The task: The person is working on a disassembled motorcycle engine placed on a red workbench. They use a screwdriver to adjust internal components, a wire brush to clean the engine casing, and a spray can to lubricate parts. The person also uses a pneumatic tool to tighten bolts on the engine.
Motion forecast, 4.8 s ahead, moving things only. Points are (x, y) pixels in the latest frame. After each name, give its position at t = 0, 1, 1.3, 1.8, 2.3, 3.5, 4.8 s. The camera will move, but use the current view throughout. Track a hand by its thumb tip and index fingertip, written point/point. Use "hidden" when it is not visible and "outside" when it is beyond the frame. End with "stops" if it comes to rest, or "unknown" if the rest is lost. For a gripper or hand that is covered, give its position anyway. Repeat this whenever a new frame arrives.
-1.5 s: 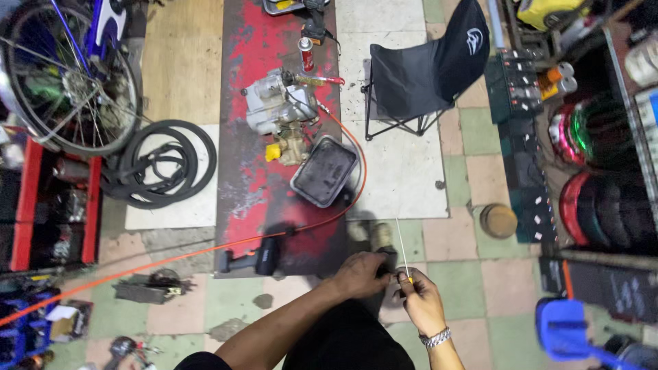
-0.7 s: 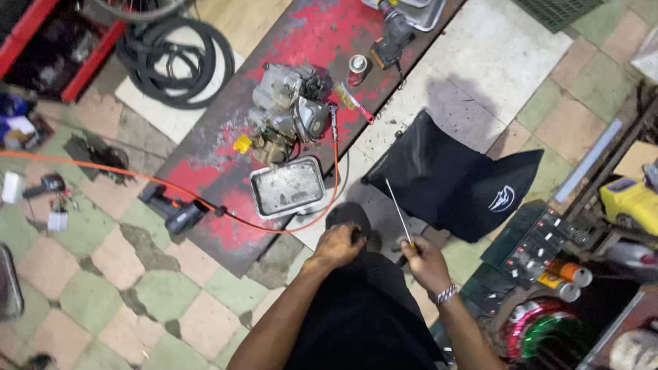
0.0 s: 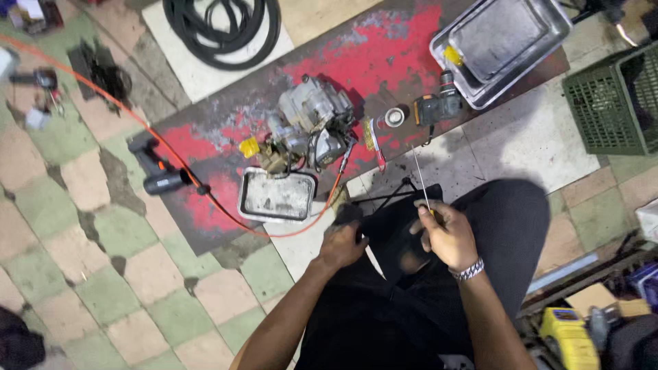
yellow-handled screwdriver: (426, 195) (394, 48) (394, 52) (456, 109) (440, 120) (443, 126) (450, 108)
motorcycle engine: (311, 123) (342, 95) (340, 83) (358, 74) (358, 74) (347, 52) (345, 64)
small dirty metal tray: (277, 195) (277, 195) (277, 195) (277, 195) (277, 195) (277, 195) (305, 201)
red-handled wire brush: (374, 142) (374, 142) (374, 142) (374, 142) (374, 142) (374, 142) (442, 105)
left hand: (367, 239)/(358, 231) (367, 137)/(306, 142) (341, 134)/(287, 121) (421, 101)/(412, 114) (425, 108)/(415, 125) (332, 96)/(338, 104) (322, 176)/(303, 190)
right hand: (421, 210)/(416, 207) (402, 58)/(400, 60) (409, 63)/(403, 64) (465, 113)/(456, 106) (454, 125)/(453, 125) (444, 135)/(457, 150) (445, 130)/(457, 118)

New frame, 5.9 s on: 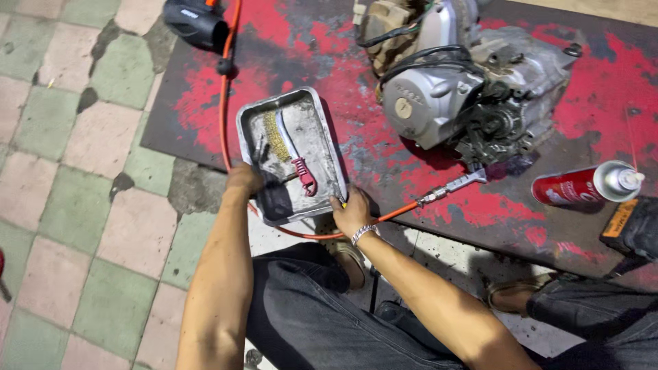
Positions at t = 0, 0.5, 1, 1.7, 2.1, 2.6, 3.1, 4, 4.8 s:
yellow-handled screwdriver: (339, 201) (446, 218) (502, 202) (503, 202) (504, 204) (505, 213) (504, 208) (502, 218) (536, 226)
small dirty metal tray: (291, 154) (298, 129) stops
small wire brush bit: (262, 154) (285, 161) stops
left hand: (259, 176)/(245, 171) (365, 168)/(344, 162) (506, 203)/(492, 198) (510, 193)/(494, 199) (513, 193)/(499, 201) (513, 199)/(495, 211) (513, 195)/(495, 207) (513, 203)/(496, 214) (535, 205)/(518, 216)
right hand: (332, 197)/(344, 187) (444, 242)/(440, 229) (510, 222)/(504, 214) (511, 216)/(507, 225) (512, 219)/(507, 228) (508, 226)/(495, 227) (508, 222)/(500, 231) (508, 231)/(504, 236) (545, 237)/(532, 246)

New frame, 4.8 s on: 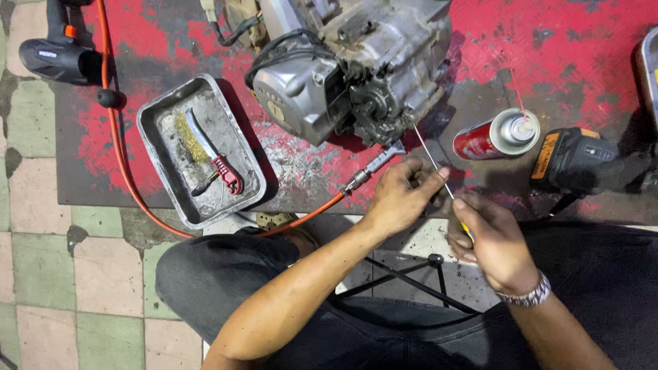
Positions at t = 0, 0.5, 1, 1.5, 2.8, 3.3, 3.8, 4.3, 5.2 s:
yellow-handled screwdriver: (450, 192) (439, 185) (424, 169) (418, 171) (424, 190) (421, 194) (428, 180) (421, 185) (416, 137)
left hand: (443, 171)/(434, 183) (435, 153)/(427, 175) (434, 141)/(425, 154) (429, 144)/(421, 154) (414, 151)/(420, 171) (413, 151)/(421, 170) (419, 141)/(426, 164) (418, 144)/(424, 166) (404, 111)/(422, 130)
right hand: (459, 202)/(450, 214) (448, 200)/(444, 202) (429, 182)/(424, 205) (422, 187)/(418, 211) (422, 204)/(422, 192) (422, 213)/(425, 195) (433, 202)/(433, 186) (419, 208)/(428, 189) (425, 167)/(418, 146)

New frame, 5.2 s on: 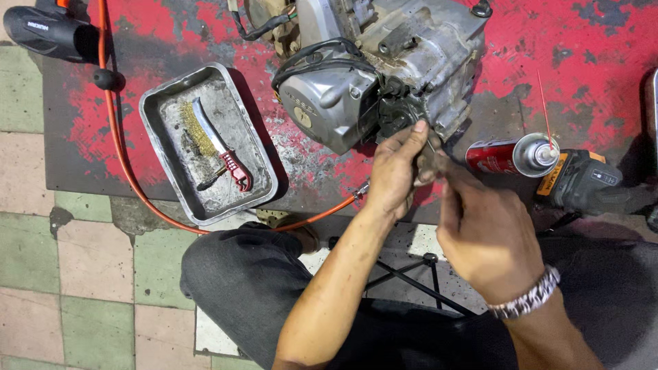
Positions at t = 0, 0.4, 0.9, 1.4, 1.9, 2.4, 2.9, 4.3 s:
yellow-handled screwdriver: (436, 159) (412, 182) (410, 165) (409, 170) (421, 177) (422, 175) (424, 171) (472, 170)
left hand: (418, 124)/(434, 145) (401, 127)/(411, 152) (394, 113)/(402, 136) (404, 118)/(416, 136) (419, 127)/(422, 148) (422, 130)/(421, 149) (430, 130)/(426, 140) (450, 124)/(459, 152)
right hand: (445, 192)/(436, 167) (406, 204)/(412, 159) (403, 183)/(401, 148) (403, 184)/(402, 145) (414, 202)/(423, 159) (415, 203)/(424, 161) (413, 197)/(422, 159) (472, 194)/(461, 169)

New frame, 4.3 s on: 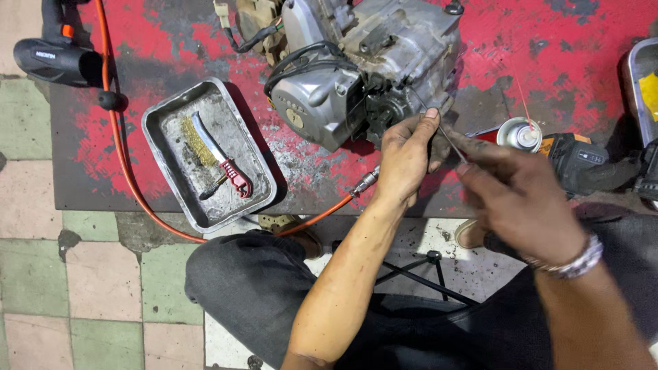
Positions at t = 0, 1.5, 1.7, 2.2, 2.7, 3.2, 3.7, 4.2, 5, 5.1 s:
yellow-handled screwdriver: (455, 149) (473, 151) (467, 145) (468, 141) (454, 148) (419, 166) (434, 177) (439, 193) (437, 175) (445, 175)
left hand: (433, 108)/(445, 135) (425, 114)/(424, 132) (419, 120)/(416, 138) (417, 112)/(412, 141) (408, 112)/(400, 136) (393, 101)/(385, 111) (406, 111)/(400, 125) (393, 95)/(389, 113) (396, 101)/(383, 113) (399, 98)/(388, 107)
right hand: (457, 171)/(446, 150) (428, 186)/(429, 141) (429, 190)/(427, 147) (430, 185)/(422, 146) (421, 182)/(411, 145) (386, 161)/(373, 136) (392, 182)/(394, 146) (371, 161)/(376, 120) (379, 174)/(389, 134) (375, 169)/(384, 129)

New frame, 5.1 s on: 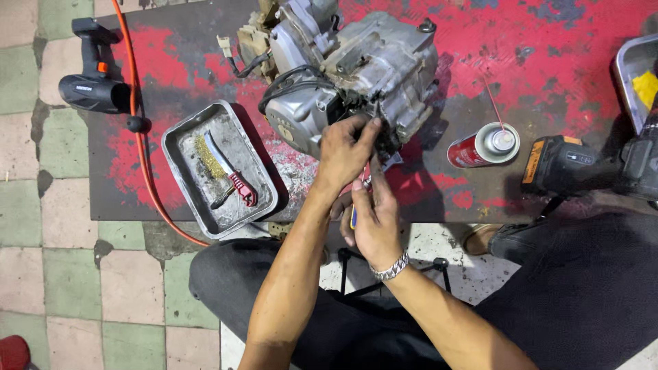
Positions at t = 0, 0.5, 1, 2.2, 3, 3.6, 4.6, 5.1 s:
yellow-handled screwdriver: (363, 177) (398, 178) (434, 178) (423, 205) stops
air blow gun with orange hose: (389, 162) (389, 162) (388, 177) (373, 198) (397, 220) (396, 211) (404, 210) (395, 215)
left hand: (375, 119)/(369, 127) (387, 154)/(378, 151) (372, 199)/(368, 181) (353, 145)/(340, 119) (360, 142)/(358, 129) (363, 139)/(361, 128) (359, 142)/(355, 128) (360, 143)/(354, 128)
right hand: (353, 181)/(363, 146) (392, 187)/(392, 169) (401, 192)/(421, 182) (358, 181)/(365, 172) (384, 197)/(389, 177) (383, 188)/(386, 163) (392, 187)/(392, 179) (386, 193)/(392, 180)

